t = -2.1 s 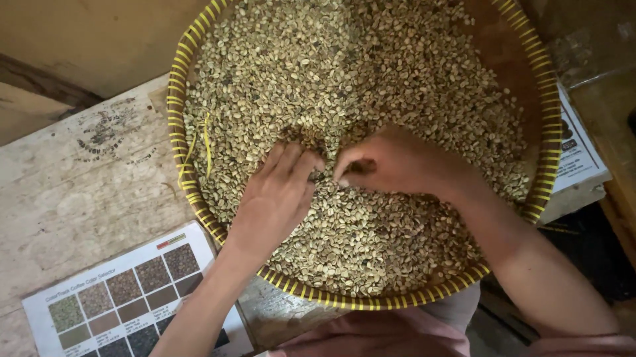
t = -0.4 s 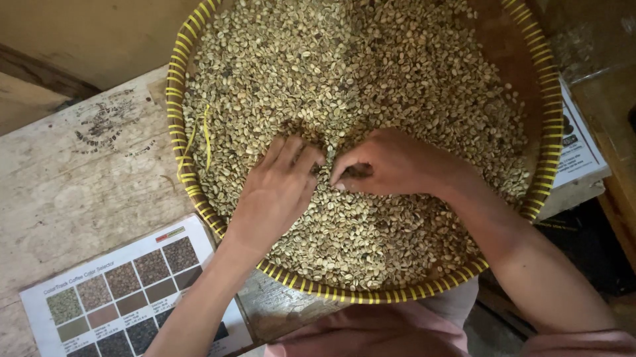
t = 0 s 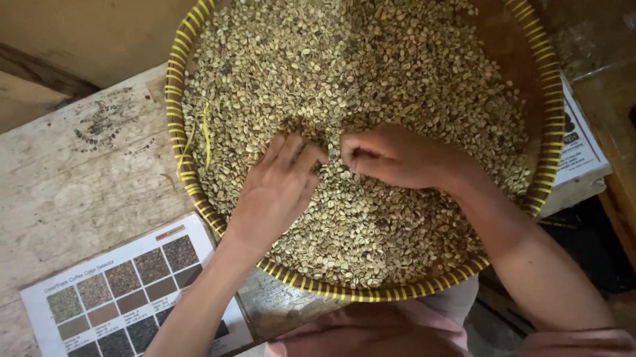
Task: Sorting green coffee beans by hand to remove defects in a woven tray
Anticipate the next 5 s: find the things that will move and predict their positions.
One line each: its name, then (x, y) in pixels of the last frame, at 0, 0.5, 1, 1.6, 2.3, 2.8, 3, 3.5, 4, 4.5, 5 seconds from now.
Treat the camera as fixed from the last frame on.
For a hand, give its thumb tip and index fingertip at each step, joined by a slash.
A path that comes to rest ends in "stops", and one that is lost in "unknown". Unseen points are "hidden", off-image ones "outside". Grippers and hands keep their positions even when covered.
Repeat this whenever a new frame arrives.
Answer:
left hand: (304, 176)/(323, 161) (328, 172)/(332, 162) (338, 183)/(340, 173) (336, 175)/(340, 166) (335, 175)/(339, 165) (334, 175)/(336, 164) (336, 201)/(344, 195) (336, 215)/(341, 203) (343, 199)/(339, 188) (317, 155)/(324, 152) (319, 161)/(319, 156)
right hand: (351, 163)/(345, 167) (364, 130)/(350, 142) (368, 193)/(364, 188) (373, 208)/(363, 204) (376, 216)/(366, 209) (370, 146)/(359, 141) (367, 146)/(359, 154) (362, 152)/(381, 166) (357, 148)/(360, 181) (360, 123)/(363, 156) (334, 194)/(364, 175)

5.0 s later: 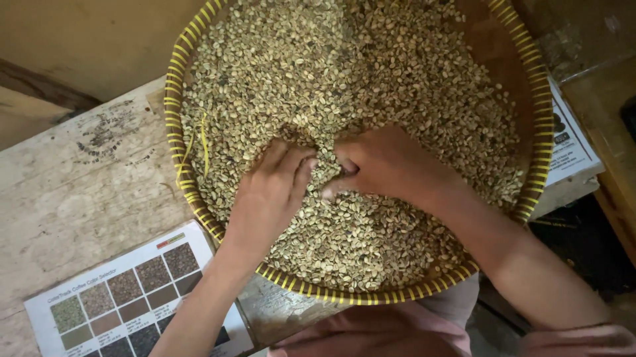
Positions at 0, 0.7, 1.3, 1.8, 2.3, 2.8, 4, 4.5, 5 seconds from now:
left hand: (310, 164)/(311, 160) (298, 161)/(305, 151) (290, 165)/(309, 152) (308, 181)/(343, 170) (253, 162)/(274, 122) (298, 175)/(345, 159) (310, 173)/(321, 165) (286, 169)/(311, 161) (302, 175)/(323, 166)
right hand: (326, 196)/(356, 177) (344, 197)/(371, 176) (344, 119)/(346, 130) (360, 111)/(344, 115) (360, 112)/(344, 121) (361, 112)/(349, 117) (352, 164)/(340, 149) (339, 186)/(325, 173) (352, 123)/(345, 109)

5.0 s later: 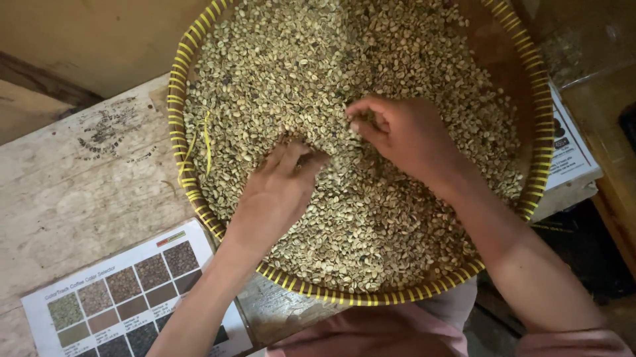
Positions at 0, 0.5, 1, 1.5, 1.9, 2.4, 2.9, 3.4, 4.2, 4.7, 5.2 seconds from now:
left hand: (306, 177)/(327, 168) (333, 185)/(344, 175) (315, 179)/(319, 176) (310, 186)/(324, 181) (307, 181)/(324, 174) (303, 185)/(319, 176) (306, 181)/(336, 166) (307, 182)/(334, 169) (302, 180)/(326, 166) (303, 174)/(326, 142) (300, 174)/(327, 142)
right hand: (356, 126)/(350, 112) (351, 145)/(343, 130) (355, 160)/(339, 148) (368, 179)/(355, 165) (362, 133)/(359, 129) (363, 131)/(360, 124) (379, 138)/(371, 134) (374, 150)/(364, 145) (355, 142)/(351, 133) (366, 115)/(366, 132) (349, 148)/(347, 138)

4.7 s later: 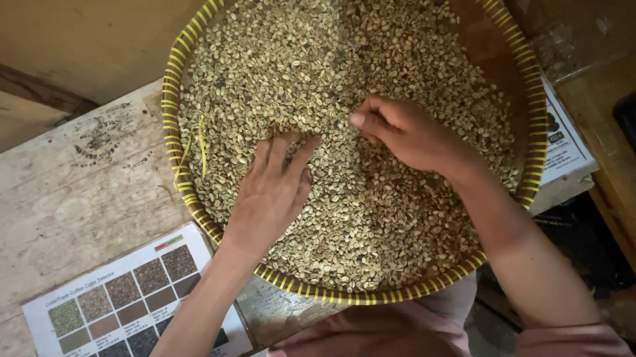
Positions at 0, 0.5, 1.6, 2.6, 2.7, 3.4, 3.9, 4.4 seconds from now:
left hand: (296, 176)/(319, 143) (294, 176)/(320, 143) (295, 177)/(311, 146) (299, 168)/(310, 144) (296, 167)/(309, 143) (304, 168)/(304, 148) (305, 171)/(310, 150) (282, 171)/(310, 163)
right hand: (357, 116)/(358, 132) (342, 148)/(340, 139) (337, 126)/(336, 128) (331, 154)/(327, 146) (329, 162)/(325, 157) (321, 149)/(313, 146) (337, 132)/(335, 136) (359, 95)/(348, 117)

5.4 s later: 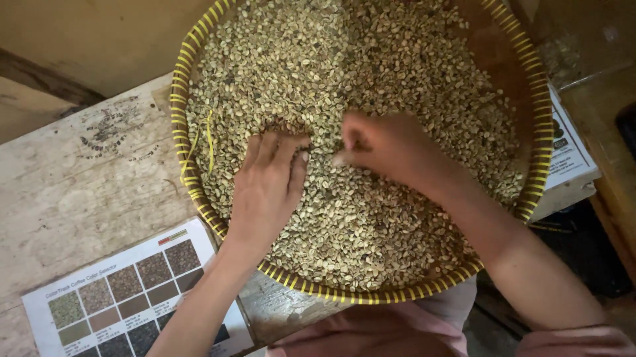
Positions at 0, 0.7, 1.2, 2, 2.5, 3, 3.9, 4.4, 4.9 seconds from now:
left hand: (300, 159)/(307, 147) (304, 162)/(312, 147) (331, 182)/(339, 169) (328, 184)/(330, 178) (321, 174)/(323, 167) (293, 156)/(301, 149) (304, 160)/(306, 155) (304, 165)/(311, 159) (298, 161)/(307, 154)
right hand: (340, 161)/(349, 147) (354, 171)/(364, 156) (363, 123)/(379, 119) (372, 120)/(390, 116) (387, 100)/(398, 108) (331, 139)/(343, 135) (368, 105)/(351, 108) (339, 174)/(330, 163) (334, 181)/(324, 171)

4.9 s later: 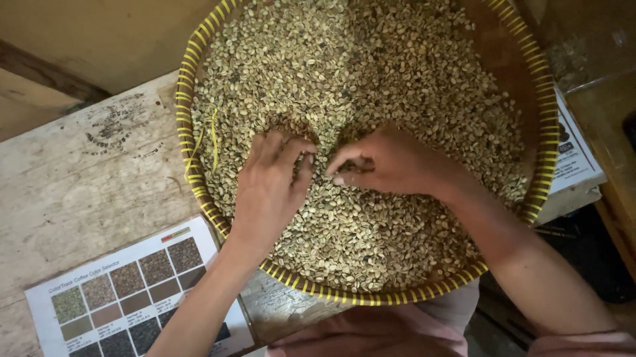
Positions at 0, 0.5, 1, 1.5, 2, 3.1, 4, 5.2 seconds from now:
left hand: (304, 160)/(313, 152) (303, 160)/(312, 153) (306, 162)/(313, 155) (304, 162)/(311, 154) (301, 157)/(310, 148) (294, 155)/(300, 135) (292, 161)/(299, 150) (301, 150)/(304, 149)
right hand: (340, 180)/(330, 170) (340, 178)/(332, 169) (351, 162)/(341, 157) (328, 212)/(316, 171) (373, 102)/(374, 99) (364, 151)/(345, 157) (355, 152)/(342, 147) (358, 148)/(341, 142)

